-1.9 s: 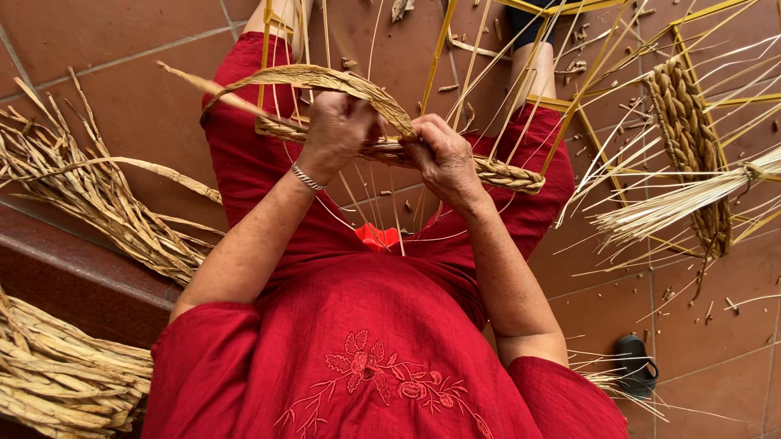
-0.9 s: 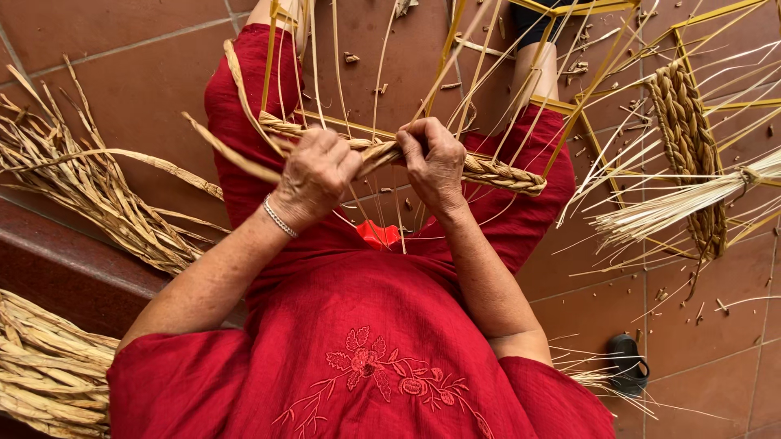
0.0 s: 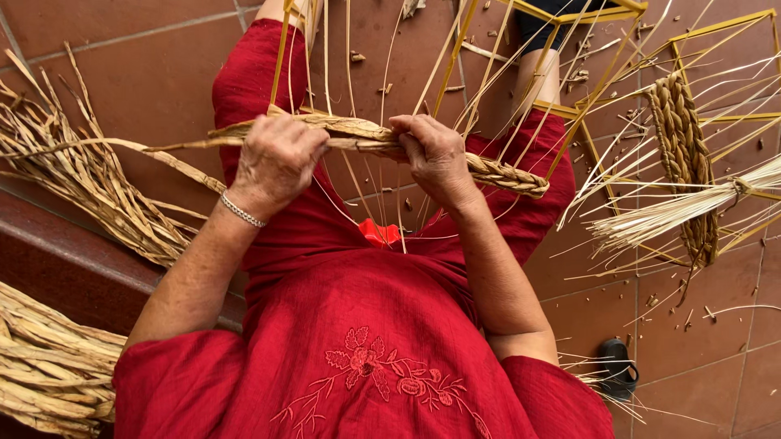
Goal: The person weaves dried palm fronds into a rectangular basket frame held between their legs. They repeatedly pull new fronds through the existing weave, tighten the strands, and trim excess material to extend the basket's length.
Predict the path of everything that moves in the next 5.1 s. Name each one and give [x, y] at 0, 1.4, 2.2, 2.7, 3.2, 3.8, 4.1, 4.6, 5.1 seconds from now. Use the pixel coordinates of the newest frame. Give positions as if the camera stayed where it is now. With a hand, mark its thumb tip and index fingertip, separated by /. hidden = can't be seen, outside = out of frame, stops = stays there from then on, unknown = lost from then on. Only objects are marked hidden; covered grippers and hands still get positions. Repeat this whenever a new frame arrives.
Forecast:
yellow basket frame with braided weave: [421, 128] [438, 125] [420, 137] [422, 136] [435, 138] [443, 133] [446, 125] [450, 116] [445, 129]
left hand: [329, 143]/[321, 136] [340, 120]/[332, 117] [290, 107]/[269, 99] [293, 122]/[277, 121] [307, 117]/[298, 106] [342, 147]/[347, 139] [352, 108]/[356, 102] [368, 74]/[368, 80] [352, 138]/[355, 115]
right hand: [395, 134]/[392, 121] [388, 126]/[389, 125] [555, 176]/[566, 163] [563, 161]/[557, 155] [492, 161]/[579, 147] [393, 142]/[387, 121] [388, 132]/[388, 126] [390, 124]/[391, 121] [378, 135]/[377, 128]

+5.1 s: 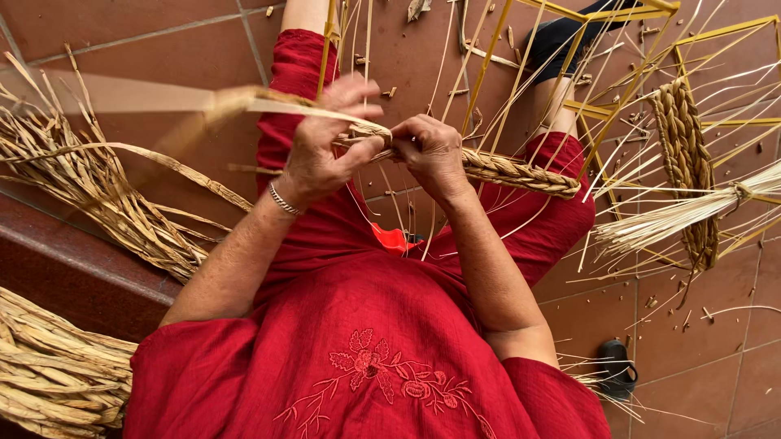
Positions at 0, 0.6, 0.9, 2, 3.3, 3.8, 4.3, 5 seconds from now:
yellow basket frame with braided weave: [464, 132] [466, 135] [464, 136] [465, 136] [451, 126] [416, 91] [412, 93] [426, 139]
long thin dried frond: hidden hidden hidden hidden hidden hidden [30, 374] [173, 140]
left hand: [372, 141]/[374, 118] [363, 149]/[355, 140] [341, 150]/[324, 154] [374, 123]/[368, 118] [339, 127]/[327, 123] [124, 165]/[140, 166] [64, 371]/[55, 367] [262, 147]/[256, 143]
right hand: [394, 137]/[393, 131] [401, 136]/[402, 134] [401, 131]/[402, 131] [394, 134]/[393, 130] [375, 134]/[374, 124] [366, 94]/[372, 95] [368, 96]/[374, 96] [377, 139]/[379, 134]

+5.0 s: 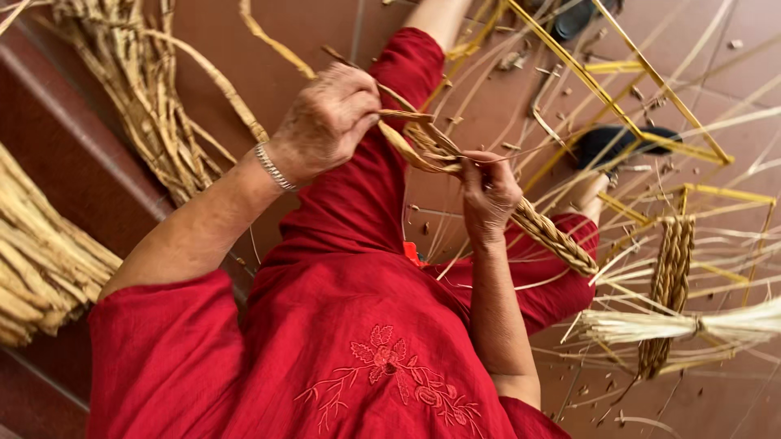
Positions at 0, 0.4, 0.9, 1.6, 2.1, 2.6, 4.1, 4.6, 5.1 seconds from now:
yellow basket frame with braided weave: [525, 177] [530, 186] [529, 190] [529, 188] [526, 186] [529, 186] [506, 136] [490, 129] [502, 137]
long thin dried frond: [299, 67] [345, 87] [347, 77] [337, 57] [348, 76] [340, 89] [331, 79] [308, 71] [333, 84]
short dried frond: hidden hidden hidden hidden hidden hidden hidden outside [38, 151]
left hand: [374, 114]/[374, 109] [453, 154]/[442, 141] [446, 153]/[441, 143] [412, 103]/[403, 90] [447, 105]/[447, 100] [424, 78]/[429, 113] [20, 104]/[32, 111] [26, 226]/[19, 234] [73, 159]/[79, 146]
right hand: [465, 156]/[469, 152] [456, 171]/[464, 169] [464, 151]/[479, 143] [442, 151]/[445, 140] [450, 146]/[447, 139] [442, 143]/[447, 135] [444, 106]/[459, 104] [443, 108]/[456, 107] [442, 111]/[456, 112]

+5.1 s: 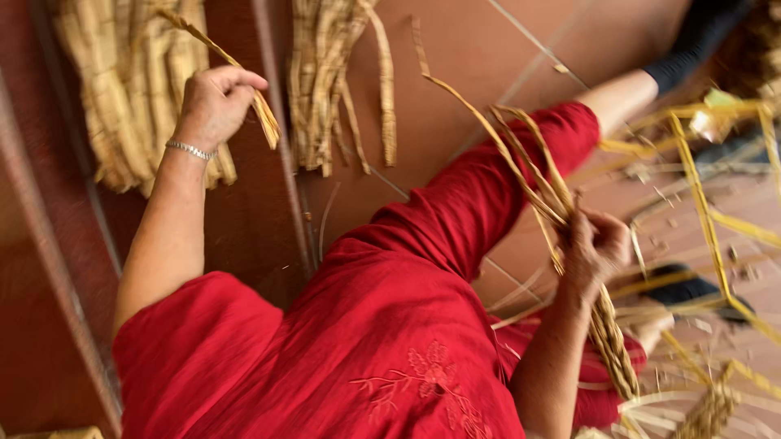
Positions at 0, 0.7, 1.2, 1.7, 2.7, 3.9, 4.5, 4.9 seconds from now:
yellow basket frame with braided weave: [628, 262] [632, 307] [620, 308] [616, 306] [622, 305] [612, 304] stops
long thin dried frond: [491, 132] [476, 126] [478, 128] [474, 125] [515, 140] [486, 135] [472, 118] [523, 110]
short dried frond: [234, 67] [528, 145] [508, 157] [515, 152] [537, 85] [571, 112] [504, 164] [505, 162]
left hand: [255, 86]/[265, 78] [559, 221]/[582, 207] [563, 225]/[548, 213] [547, 226]/[546, 211] [582, 183]/[583, 174] [585, 185]/[599, 148] [523, 183]/[511, 173] [498, 209]/[537, 181]
right hand: [580, 208]/[592, 215] [557, 244]/[562, 243] [551, 246]/[559, 249] [554, 244]/[562, 248] [553, 219]/[561, 212] [549, 210]/[556, 207] [562, 210]/[561, 214] [556, 207]/[614, 204]

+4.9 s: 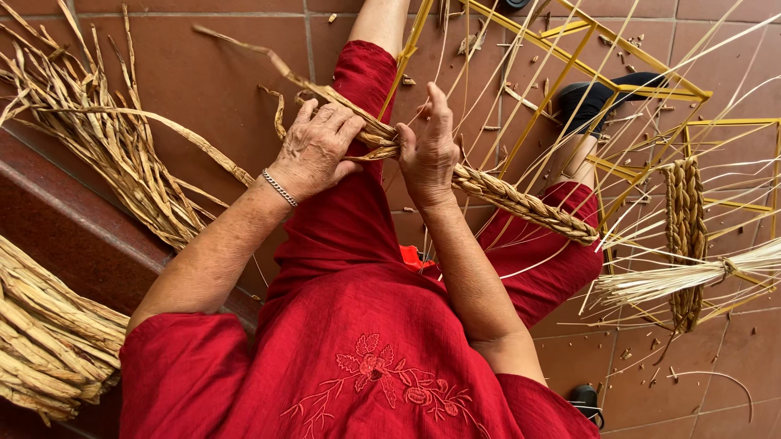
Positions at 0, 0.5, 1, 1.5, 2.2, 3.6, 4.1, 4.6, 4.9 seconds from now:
yellow basket frame with braided weave: [503, 165] [504, 164] [501, 159] [502, 160] [495, 165] [502, 160] [505, 150] [499, 148] [496, 145]
long thin dried frond: [293, 77] [294, 80] [287, 85] [334, 147] [330, 151] [319, 147] [331, 145] [329, 46] [319, 59]
short dried frond: [323, 128] [323, 121] [411, 55] [412, 49] [320, 53] hidden hidden hidden hidden
left hand: [359, 166]/[361, 121] [308, 124]/[301, 118] [377, 100]/[387, 78] [379, 97]/[398, 66] [314, 65]/[300, 60] [369, 153]/[372, 147] [378, 164]/[368, 151] [377, 99]/[366, 82] [375, 102]/[368, 85]
right hand: [403, 125]/[430, 88] [387, 129]/[383, 114] [399, 118]/[412, 107] [379, 123]/[376, 122] [512, 184]/[508, 174] [447, 157]/[426, 163] [436, 129]/[439, 129] [439, 129]/[445, 136] [443, 126]/[447, 135]

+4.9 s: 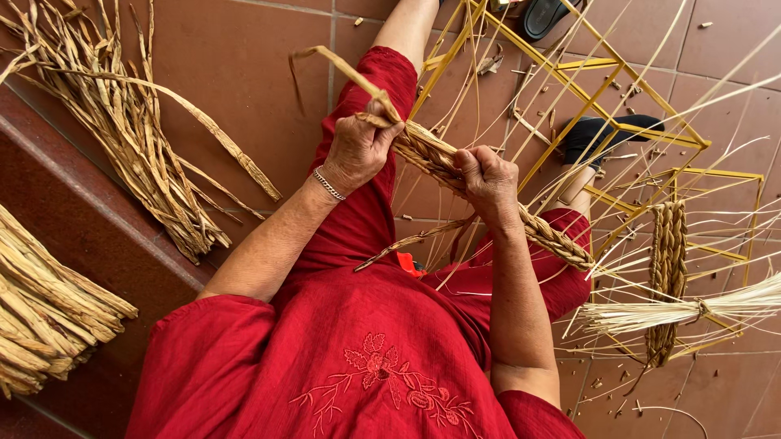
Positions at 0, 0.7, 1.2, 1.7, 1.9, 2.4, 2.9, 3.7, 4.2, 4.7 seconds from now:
yellow basket frame with braided weave: [506, 177] [510, 176] [513, 179] [513, 181] [512, 182] [513, 185] [513, 187] [520, 189] [528, 185] [524, 183]
long thin dried frond: [348, 71] [363, 69] [377, 59] [387, 63] [433, 73] [433, 114] [503, 201] [523, 210] hidden hidden
left hand: [395, 119]/[391, 103] [394, 119]/[387, 110] [403, 101]/[411, 109] [413, 103]/[424, 122] [407, 106]/[416, 110] [413, 117]/[413, 115] [413, 121]/[411, 92] [419, 128]/[422, 123] [412, 128]/[428, 120] [417, 138]/[425, 121]
right hand: [458, 151]/[459, 160] [444, 182]/[442, 187] [425, 148]/[426, 135] [422, 107]/[448, 86] [444, 118]/[460, 96] [448, 174]/[433, 172] [556, 219]/[554, 211] [427, 200]/[439, 192] [468, 113]/[477, 107] [480, 119]/[487, 123]

